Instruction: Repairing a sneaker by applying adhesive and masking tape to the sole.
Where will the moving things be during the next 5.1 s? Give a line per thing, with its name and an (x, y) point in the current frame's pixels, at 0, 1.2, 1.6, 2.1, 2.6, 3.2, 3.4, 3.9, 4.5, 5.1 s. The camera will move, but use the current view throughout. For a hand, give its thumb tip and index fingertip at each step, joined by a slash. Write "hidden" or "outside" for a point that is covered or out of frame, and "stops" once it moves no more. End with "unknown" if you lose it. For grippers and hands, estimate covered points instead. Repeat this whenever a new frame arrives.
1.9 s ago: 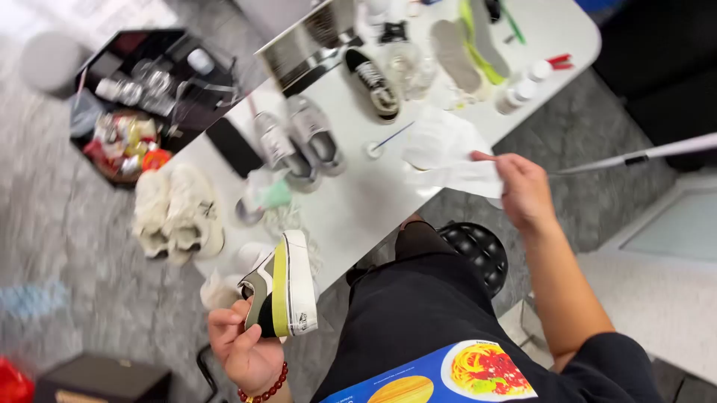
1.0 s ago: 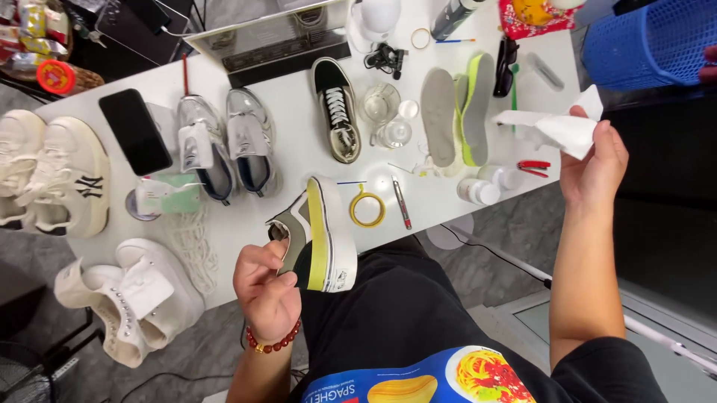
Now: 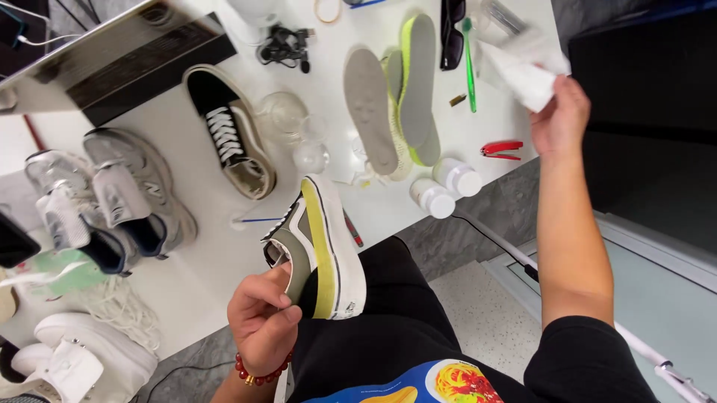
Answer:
black and olive sneaker with yellow masking tape: (318, 251) (342, 280) (332, 285) (364, 262) (347, 288) (340, 231) (342, 209) (395, 261) (333, 261) (182, 306)
white tissue sheet: (527, 67) (553, 69) (512, 80) (507, 74) (531, 84) stops
left hand: (296, 311)/(282, 305) (310, 359)/(300, 350) (295, 373)/(286, 365) (330, 351)/(323, 350) (347, 374)/(359, 368) (447, 334)/(440, 334) (413, 333)/(407, 315) (212, 338)/(207, 344) (303, 377)/(300, 365) outside/(233, 347)
right hand: (564, 77)/(550, 70) (603, 87)/(605, 78) (529, 128)/(540, 113) (524, 124)/(525, 114) (491, 154)/(486, 155) (405, 249)/(364, 210) (400, 231)/(382, 209) (416, 260)/(422, 248) (352, 275)/(359, 272) (235, 337)/(223, 348)

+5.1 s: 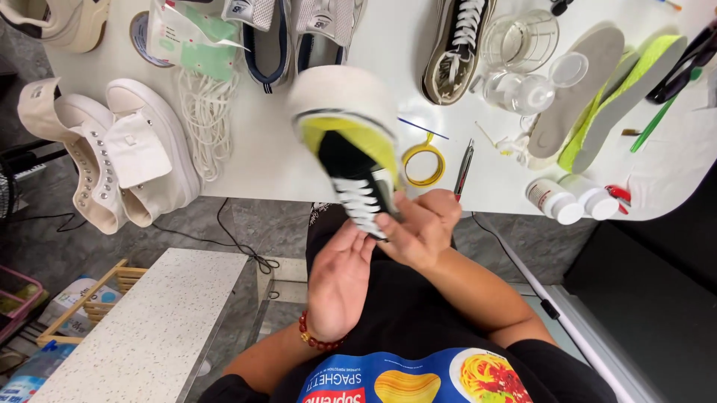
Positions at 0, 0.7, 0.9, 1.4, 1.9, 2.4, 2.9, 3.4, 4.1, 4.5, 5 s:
black and olive sneaker with yellow masking tape: (350, 146) (306, 221) (309, 232) (308, 224) (335, 235) (348, 246) (347, 246) (351, 251) (352, 252) (348, 247) (347, 238)
blue-handled paintbrush: (423, 128) (423, 128) (431, 131) (440, 142) (498, 275) (477, 339) (474, 347) (480, 363) (518, 396) (493, 385) (490, 362)
left hand: (336, 262)/(369, 218) (270, 243)/(283, 216) (263, 248)/(277, 219) (266, 245)/(276, 221) (287, 246)/(289, 219) (297, 249)/(298, 224) (296, 250)/(296, 226) (300, 254)/(295, 229) (301, 254)/(296, 231) (295, 248)/(298, 220) (295, 243)/(300, 208)
right hand: (368, 210)/(379, 214) (414, 187)/(434, 168) (430, 131)/(444, 120) (447, 139)/(445, 137) (555, 272)/(548, 254) (530, 328)/(518, 311) (527, 337)/(515, 318) (532, 344)/(522, 321) (568, 379)/(556, 361) (533, 367)/(529, 342) (528, 347)/(520, 328)

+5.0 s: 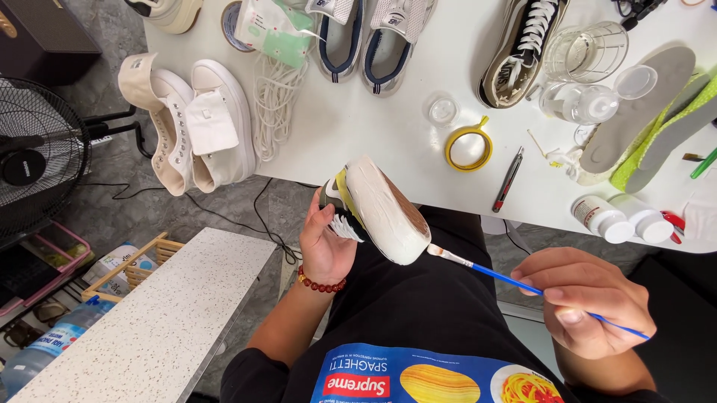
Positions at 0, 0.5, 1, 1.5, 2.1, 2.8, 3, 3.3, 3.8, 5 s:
blue-handled paintbrush: (538, 292) (512, 273) (525, 268) (526, 287) (539, 287) (539, 283) (572, 288) (563, 241) (564, 186) (504, 139)
left hand: (329, 207)/(335, 178) (324, 203)/(340, 178) (323, 204)/(339, 180) (332, 208)/(336, 194) (334, 211)/(332, 200) (330, 212)/(328, 200) (330, 212)/(325, 201) (332, 213)/(325, 199) (338, 218)/(328, 205) (348, 226)/(331, 204)
right hand: (561, 306)/(553, 291) (540, 290)/(530, 277) (560, 290)/(549, 272) (542, 311)/(537, 284) (564, 308)/(557, 278) (566, 306)/(561, 280) (618, 306)/(599, 278) (602, 253)/(574, 239) (591, 182)/(566, 194) (512, 115)/(508, 138)

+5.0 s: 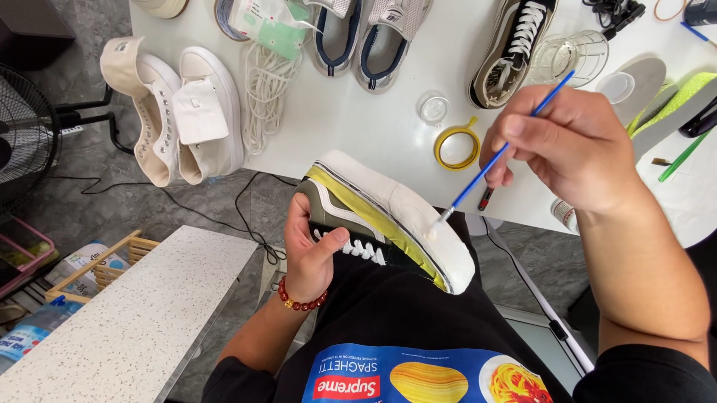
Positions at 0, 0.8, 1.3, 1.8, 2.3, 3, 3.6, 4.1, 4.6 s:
black and olive sneaker with yellow masking tape: (383, 222) (382, 231) (390, 232) (391, 224) (385, 220) (385, 212) (389, 210) (391, 204) (392, 201)
blue-handled paintbrush: (504, 149) (527, 177) (506, 161) (541, 188) (582, 268) (599, 280) (615, 299) (599, 313) (578, 301)
left hand: (343, 230)/(326, 207) (336, 229)/(324, 207) (344, 228)/(333, 203) (352, 230)/(335, 206) (355, 232)/(332, 212) (355, 224)/(330, 210) (351, 216)/(331, 203) (345, 209)/(329, 194) (344, 201)/(330, 190)
right hand: (513, 126)/(508, 148) (542, 142)/(534, 168) (523, 121)/(512, 144) (576, 182)/(552, 188) (584, 275)/(569, 260) (620, 297)/(601, 277) (634, 319)/(612, 292) (623, 338)/(606, 301) (587, 318)/(577, 290)

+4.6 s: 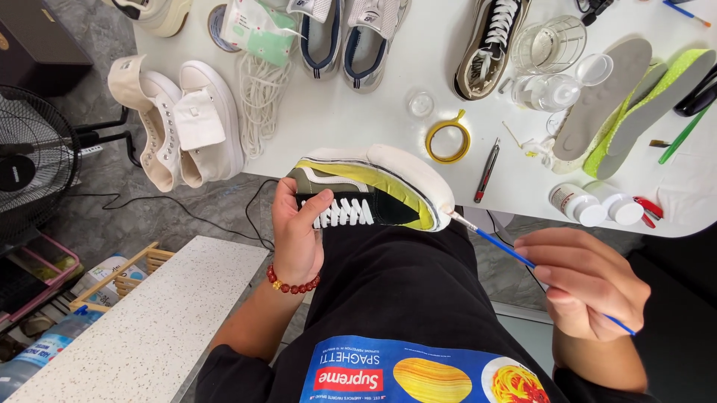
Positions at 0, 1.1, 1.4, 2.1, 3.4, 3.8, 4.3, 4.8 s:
black and olive sneaker with yellow masking tape: (372, 190) (371, 180) (373, 178) (369, 171) (342, 171) (343, 166) (520, 136) outside
blue-handled paintbrush: (540, 270) (506, 271) (501, 266) (497, 254) (460, 107) (453, 107) stops
left hand: (325, 193)/(312, 183) (317, 185)/(314, 180) (316, 184)/(315, 179) (316, 180)/(325, 180) (297, 183)/(315, 174) (296, 179)/(312, 171) (453, 150)/(471, 142) (686, 145)/(694, 140)
right hand: (546, 285)/(542, 260) (506, 290)/(512, 269) (497, 280)/(506, 259) (491, 273)/(499, 255) (475, 103)/(466, 108) (451, 118)/(441, 120) (659, 262)/(653, 262) (700, 219)/(715, 210)

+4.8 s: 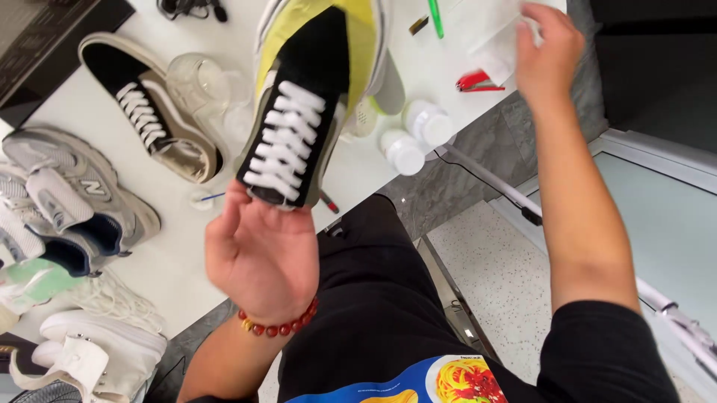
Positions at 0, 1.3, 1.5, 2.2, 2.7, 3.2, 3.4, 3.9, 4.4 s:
black and olive sneaker with yellow masking tape: (308, 95) (315, 99) (304, 105) (287, 108) (312, 107) (408, 42) outside outside (557, 26)
white tissue sheet: (493, 34) (493, 34) (493, 34) (493, 34) (477, 34) (486, 37) (498, 36) (587, 51) hidden
left hand: (224, 203)/(248, 169) (235, 202)/(262, 159) (224, 208)/(253, 164) (208, 217)/(237, 172) (232, 215)/(261, 168) (303, 152)/(334, 120) (339, 107)/(376, 80) (513, 14)/outside (544, 24)/outside

